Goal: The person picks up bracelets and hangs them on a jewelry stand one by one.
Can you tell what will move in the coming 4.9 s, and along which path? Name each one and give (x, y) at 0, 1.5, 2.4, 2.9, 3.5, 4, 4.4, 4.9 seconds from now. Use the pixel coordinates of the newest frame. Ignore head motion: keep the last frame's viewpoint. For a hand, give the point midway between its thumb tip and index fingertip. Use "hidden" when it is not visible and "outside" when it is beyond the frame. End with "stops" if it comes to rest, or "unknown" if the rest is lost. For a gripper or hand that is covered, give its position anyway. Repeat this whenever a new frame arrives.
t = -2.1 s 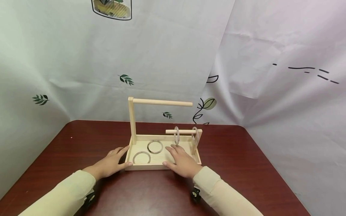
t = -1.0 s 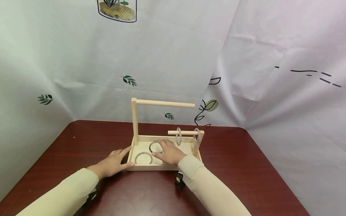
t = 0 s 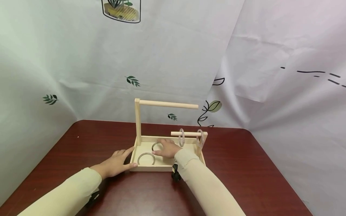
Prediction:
translucent bangle with dark streak: (159, 148) (160, 149) (162, 150) (161, 148) (158, 144) (154, 142) (151, 143) (152, 137)
right hand: (151, 147) (155, 152) (158, 155) (156, 149) (153, 146) (149, 145) (146, 145) (146, 139)

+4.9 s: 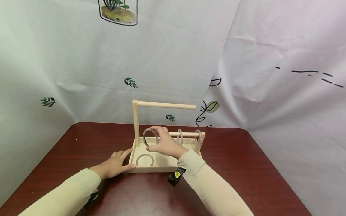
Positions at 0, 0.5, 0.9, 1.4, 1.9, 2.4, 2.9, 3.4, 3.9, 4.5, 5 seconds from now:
translucent bangle with dark streak: (150, 138) (157, 129) (167, 122) (179, 115) (189, 112) (195, 109) (195, 108) (192, 109) (191, 109) (186, 109) (184, 110)
right hand: (144, 140) (152, 130) (162, 122) (175, 115) (186, 112) (192, 109) (192, 107) (189, 107) (187, 108) (182, 108) (180, 109)

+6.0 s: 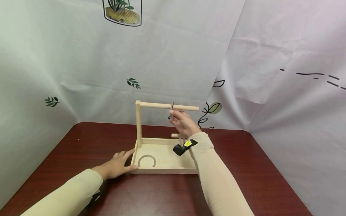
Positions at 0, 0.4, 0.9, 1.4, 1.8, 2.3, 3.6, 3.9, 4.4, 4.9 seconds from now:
translucent bangle with dark streak: (172, 110) (167, 110) (162, 109) (156, 109) (151, 109) stops
right hand: (168, 110) (163, 110) (157, 109) (151, 109) (147, 110) (144, 110) (143, 109) (143, 109) (145, 113) (145, 120)

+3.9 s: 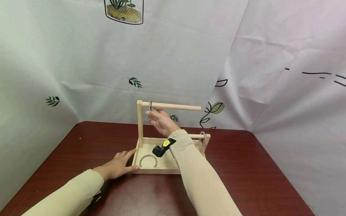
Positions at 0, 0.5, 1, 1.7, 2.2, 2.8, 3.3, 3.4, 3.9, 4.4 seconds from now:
right hand: (145, 109) (147, 113) (147, 119) (144, 132) (143, 143) (145, 154) (146, 159) (146, 160) (145, 162) (145, 162)

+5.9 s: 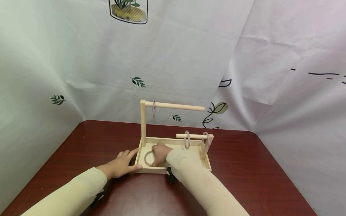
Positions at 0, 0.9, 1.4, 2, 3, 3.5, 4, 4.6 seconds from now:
pale translucent bangle: (152, 158) (156, 150) (157, 146) (156, 144) (161, 136) (169, 128) (180, 120) (192, 115)
right hand: (150, 163) (153, 153) (154, 150) (153, 147) (157, 138) (166, 129) (176, 122) (188, 116)

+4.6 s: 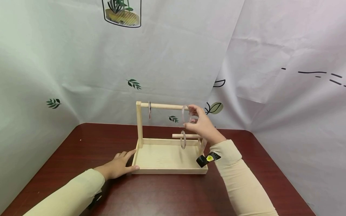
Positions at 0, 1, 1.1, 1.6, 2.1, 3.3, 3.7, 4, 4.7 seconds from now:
pale translucent bangle: (187, 115) (199, 111) (199, 111) (199, 109) (196, 110) (190, 112) (185, 112) (182, 112) (176, 111)
right hand: (183, 116) (196, 112) (196, 112) (197, 110) (194, 110) (186, 113) (182, 113) (178, 113) (173, 113)

